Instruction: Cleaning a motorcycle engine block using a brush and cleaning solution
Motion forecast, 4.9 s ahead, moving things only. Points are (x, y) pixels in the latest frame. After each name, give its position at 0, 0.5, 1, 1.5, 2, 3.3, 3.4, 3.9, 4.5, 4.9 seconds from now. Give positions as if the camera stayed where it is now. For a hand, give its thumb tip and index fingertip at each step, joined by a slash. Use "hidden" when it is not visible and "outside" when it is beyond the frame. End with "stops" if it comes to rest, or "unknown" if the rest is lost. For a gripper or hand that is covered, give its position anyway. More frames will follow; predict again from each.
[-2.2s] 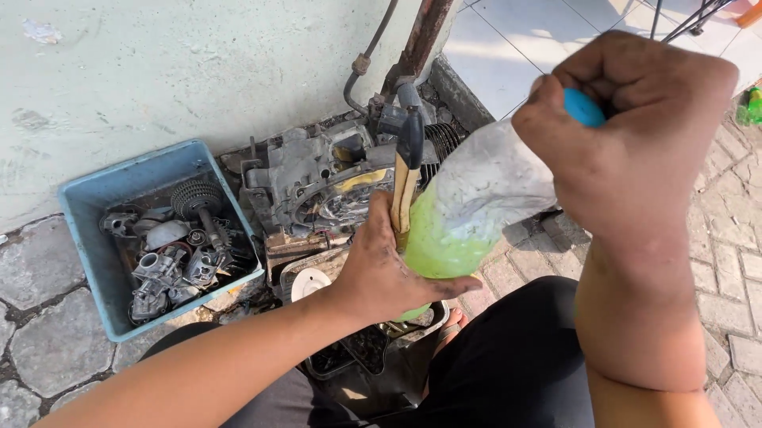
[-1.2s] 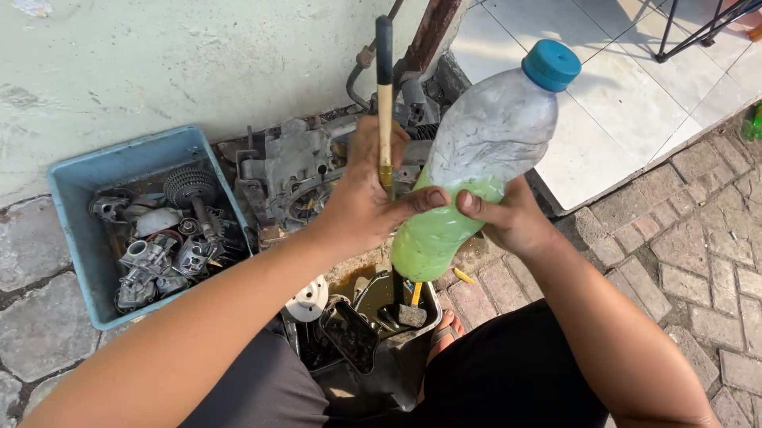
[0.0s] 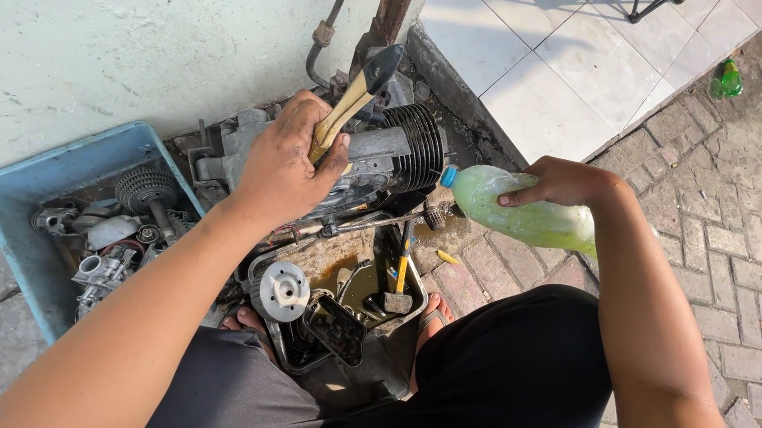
plastic bottle of green liquid with blue cap: (533, 214) (539, 206) (540, 207) (544, 203) (538, 206) (538, 222) (538, 222) (531, 226) (508, 235) (528, 233)
right hand: (500, 202)/(515, 202) (507, 196)/(525, 192) (508, 197)/(528, 192) (514, 190)/(539, 178) (505, 193)/(525, 188) (490, 212)/(515, 203) (486, 216)/(512, 206) (479, 219)/(505, 208) (464, 236)/(485, 223) (466, 235)/(507, 211)

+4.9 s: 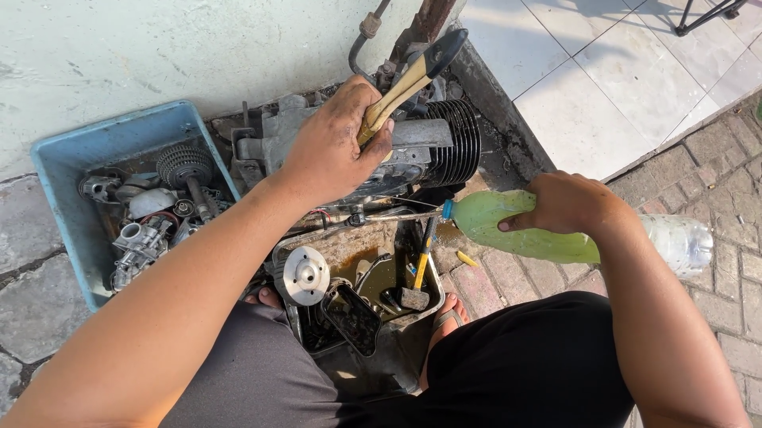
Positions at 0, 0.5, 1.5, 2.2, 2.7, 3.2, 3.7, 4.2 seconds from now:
plastic bottle of green liquid with blue cap: (566, 233) (528, 235) (522, 154) (493, 159) (487, 160) stops
wooden paintbrush with black-tipped handle: (400, 92) (400, 92) (379, 91) (374, 96) (383, 85) (429, 210) (338, 227) (351, 228)
left hand: (389, 125)/(372, 126) (389, 124)/(372, 126) (382, 124)/(375, 121) (374, 124)/(371, 121) (387, 121)/(372, 104) (381, 223)/(389, 164) (290, 204)/(314, 146) (283, 203)/(311, 154)
right hand: (497, 232)/(540, 212) (476, 237)/(506, 220) (521, 145)/(546, 134) (487, 162)/(522, 140) (571, 77)/(591, 70) (413, 211)/(412, 204) (343, 239)/(348, 234) (360, 246)/(356, 238)

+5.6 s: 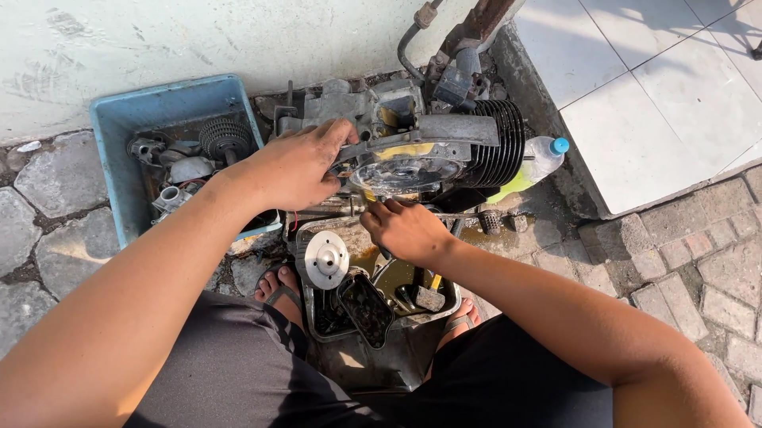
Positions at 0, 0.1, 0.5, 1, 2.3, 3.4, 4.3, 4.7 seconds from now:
wooden paintbrush with black-tipped handle: (376, 218) (361, 217) (396, 216) (400, 213) (380, 206) (398, 214) (405, 215) (384, 222)
right hand: (376, 230)/(370, 218) (367, 240)/(365, 232) (400, 234)/(399, 230) (398, 229)/(398, 220) (382, 221)/(381, 214) (401, 225)/(400, 217) (407, 230)/(409, 223) (398, 248)/(392, 241)

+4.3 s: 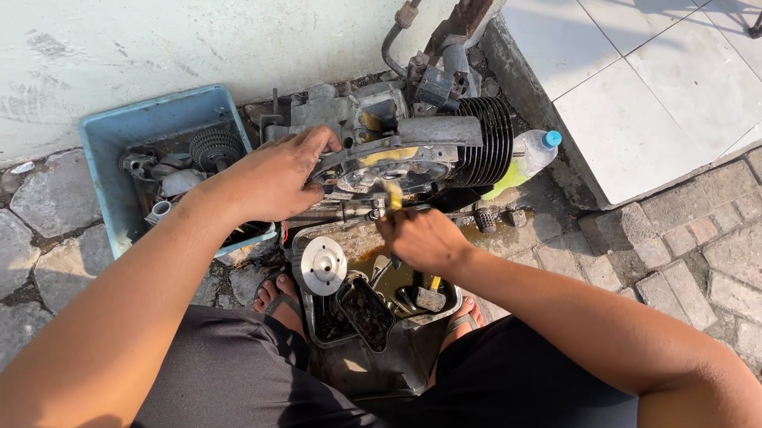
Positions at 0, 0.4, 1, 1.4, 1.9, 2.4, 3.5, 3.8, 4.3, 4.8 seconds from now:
wooden paintbrush with black-tipped handle: (395, 220) (374, 229) (401, 213) (404, 213) (416, 212) (419, 216) (373, 218) (374, 212) (371, 216) (370, 219)
right hand: (398, 236)/(399, 228) (389, 255)/(383, 248) (412, 230)/(402, 215) (400, 221)/(400, 210) (417, 217)/(413, 205) (417, 230)/(418, 214) (376, 228)/(381, 223) (365, 217)/(373, 213) (360, 218)/(364, 213) (376, 233)/(373, 222)

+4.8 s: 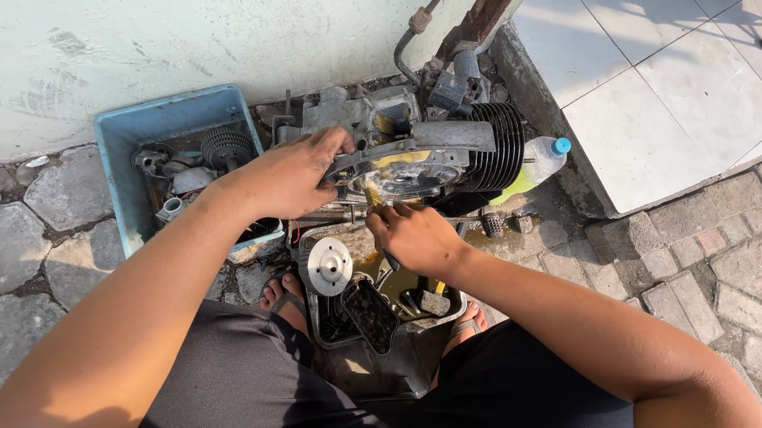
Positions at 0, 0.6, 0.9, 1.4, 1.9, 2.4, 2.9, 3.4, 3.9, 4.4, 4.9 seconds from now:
wooden paintbrush with black-tipped handle: (380, 220) (386, 223) (380, 227) (406, 217) (379, 230) (412, 209) (421, 216) (404, 221) (432, 217) (442, 209) (380, 226)
right hand: (385, 234)/(382, 223) (390, 237)/(392, 229) (390, 248)/(385, 238) (411, 232)/(408, 225) (391, 252)/(381, 240) (414, 234)/(413, 224) (417, 223)/(425, 222) (405, 240)/(400, 223) (438, 222)/(432, 207) (451, 227)/(445, 211) (393, 247)/(384, 232)

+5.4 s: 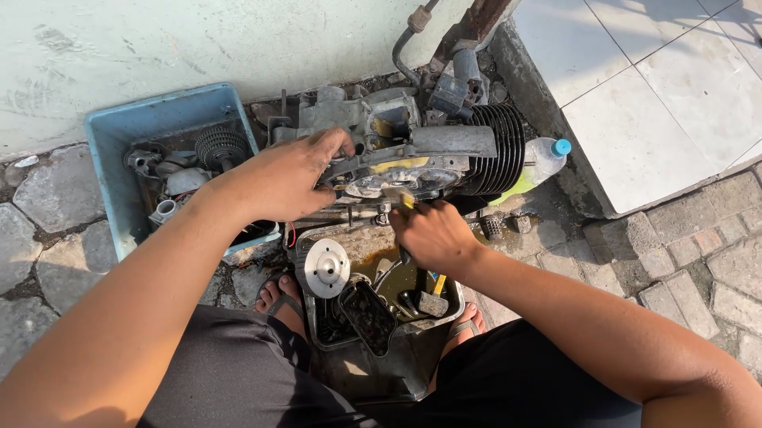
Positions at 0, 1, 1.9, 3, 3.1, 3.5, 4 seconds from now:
wooden paintbrush with black-tipped handle: (404, 218) (556, 148) (532, 174) (545, 196) (565, 167) (512, 230) (503, 227)
left hand: (325, 201)/(341, 162) (379, 177)/(393, 129) (381, 159)/(401, 134) (381, 160)/(402, 132) (383, 158)/(404, 131) (382, 150)/(409, 128) (382, 153)/(409, 126)
right hand: (414, 235)/(415, 231) (562, 155)/(543, 149) (523, 178)/(513, 178) (537, 193)/(527, 188) (568, 171)/(558, 159) (507, 239)/(506, 235) (491, 236)/(497, 233)

